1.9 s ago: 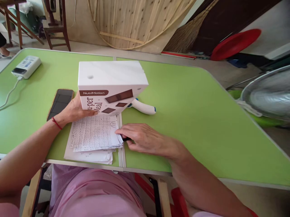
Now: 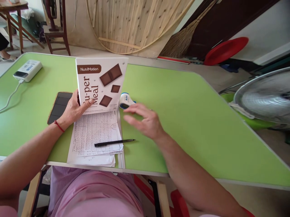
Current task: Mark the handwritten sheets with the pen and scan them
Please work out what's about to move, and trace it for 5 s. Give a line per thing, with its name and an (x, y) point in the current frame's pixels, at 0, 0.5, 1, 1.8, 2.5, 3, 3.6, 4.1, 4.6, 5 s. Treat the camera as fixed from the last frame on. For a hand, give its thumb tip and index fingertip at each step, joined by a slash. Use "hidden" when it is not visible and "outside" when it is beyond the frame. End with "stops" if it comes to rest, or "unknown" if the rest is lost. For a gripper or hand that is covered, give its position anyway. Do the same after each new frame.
white NutriMotion meal box: (101, 84) (101, 85) (102, 84) (105, 86) (105, 86) (104, 86) (104, 77) (106, 83) stops
black pen: (115, 142) (115, 142) (115, 142) (115, 142) (115, 142) (115, 142) (115, 142) (115, 142) (115, 142) (124, 132)
white and blue infrared thermometer: (128, 102) (138, 102) (115, 120) (113, 120) (113, 121) (113, 120) (113, 118) (128, 116) (141, 114) (141, 114)
left hand: (93, 101)/(87, 93) (94, 100)/(89, 94) (93, 99)/(90, 93) (97, 104)/(94, 96) (97, 105)/(90, 95) (97, 106)/(88, 98) (95, 102)/(89, 96) (93, 104)/(91, 94) (94, 105)/(88, 93) (100, 116)/(97, 115)
right hand: (123, 117)/(120, 114) (126, 114)/(125, 104) (111, 130)/(110, 128) (110, 132)/(108, 129) (111, 131)/(109, 129) (110, 131)/(109, 128) (110, 129)/(108, 123) (134, 120)/(125, 113) (132, 125)/(124, 122) (133, 136)/(133, 138)

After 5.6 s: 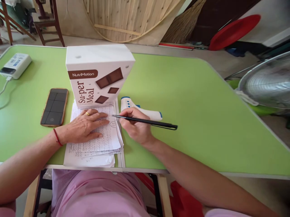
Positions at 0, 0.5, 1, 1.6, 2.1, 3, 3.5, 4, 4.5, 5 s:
black pen: (145, 121) (140, 119) stops

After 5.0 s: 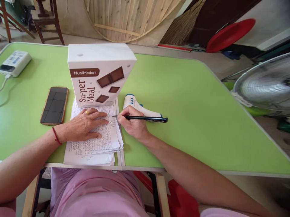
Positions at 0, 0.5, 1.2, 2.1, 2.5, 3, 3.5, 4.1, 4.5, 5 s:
white NutriMotion meal box: (100, 75) (100, 75) (100, 75) (100, 74) (100, 73) (98, 79) (102, 83) stops
black pen: (140, 118) (148, 116) (117, 112) (107, 141) (106, 141) (106, 141) (104, 138) stops
white and blue infrared thermometer: (140, 108) (140, 108) (140, 108) (140, 108) (140, 108) (140, 108) (136, 107) (134, 120) (114, 123) (112, 123)
right hand: (118, 116)/(122, 118) (122, 112)/(125, 115) (120, 119)/(116, 116) (111, 140)/(111, 141) (111, 140)/(111, 141) (111, 142)/(111, 139) (137, 116)/(136, 103) (123, 132)/(118, 118) (110, 130)/(109, 127) (107, 131)/(109, 130)

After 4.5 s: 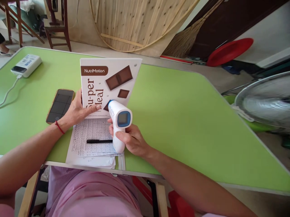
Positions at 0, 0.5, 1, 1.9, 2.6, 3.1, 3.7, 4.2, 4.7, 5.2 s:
white NutriMotion meal box: (108, 87) (108, 87) (108, 87) (108, 87) (107, 87) (106, 87) (105, 82) stops
black pen: (106, 141) (106, 141) (106, 141) (106, 141) (106, 141) (106, 141) (106, 141) (106, 141) (109, 139) (150, 119)
white and blue infrared thermometer: (120, 125) (117, 125) (117, 125) (117, 125) (120, 126) (146, 106) (133, 111) (132, 111) (139, 112) (139, 112)
left hand: (100, 109)/(93, 91) (102, 106)/(94, 94) (102, 106)/(95, 96) (103, 107)/(94, 96) (102, 107)/(94, 95) (101, 106)/(93, 94) (96, 106)/(88, 88) (96, 104)/(89, 84) unknown
right hand: (113, 133)/(112, 130) (110, 133)/(112, 133) (111, 133)/(110, 133) (111, 133)/(110, 132) (113, 133)/(115, 133) (134, 120)/(134, 112) (132, 117)/(130, 108) (134, 116)/(130, 107) (117, 137)/(120, 142) (126, 119)/(126, 118)

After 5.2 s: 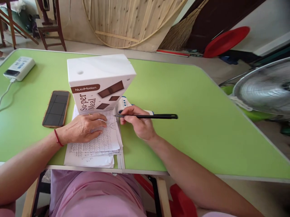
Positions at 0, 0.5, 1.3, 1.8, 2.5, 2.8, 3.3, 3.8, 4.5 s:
black pen: (146, 116) (138, 121) (137, 121) (138, 122) (140, 120) stops
left hand: (101, 130)/(105, 128) (100, 137)/(105, 131) stops
right hand: (123, 118)/(123, 117) (118, 120)/(119, 122) (118, 121)/(119, 123) (118, 121)/(120, 123) (119, 120)/(121, 123) stops

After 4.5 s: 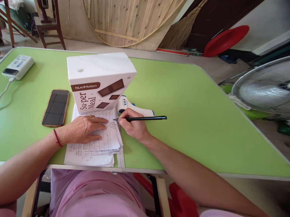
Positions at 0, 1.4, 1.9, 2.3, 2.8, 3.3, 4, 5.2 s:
white NutriMotion meal box: (100, 82) (100, 82) (100, 82) (99, 82) (94, 83) (100, 89) (103, 89) (104, 88)
black pen: (140, 119) (142, 125) (107, 124) (98, 144) stops
white and blue infrared thermometer: (135, 108) (135, 108) (135, 108) (135, 108) (135, 108) (135, 108) (132, 110) (116, 127)
left hand: (100, 136)/(106, 130) (102, 134)/(105, 131) (90, 103)/(64, 78) (94, 109)/(82, 88) (89, 99)/(82, 90) (92, 103)/(86, 94) (96, 105)/(91, 97) (98, 105)/(92, 98)
right hand: (120, 119)/(122, 122) (120, 119)/(119, 118) (114, 129)/(108, 123) (107, 141)/(107, 139) (108, 142)/(108, 138) (107, 142)/(107, 138) (134, 118)/(131, 110) (107, 139)/(111, 134)

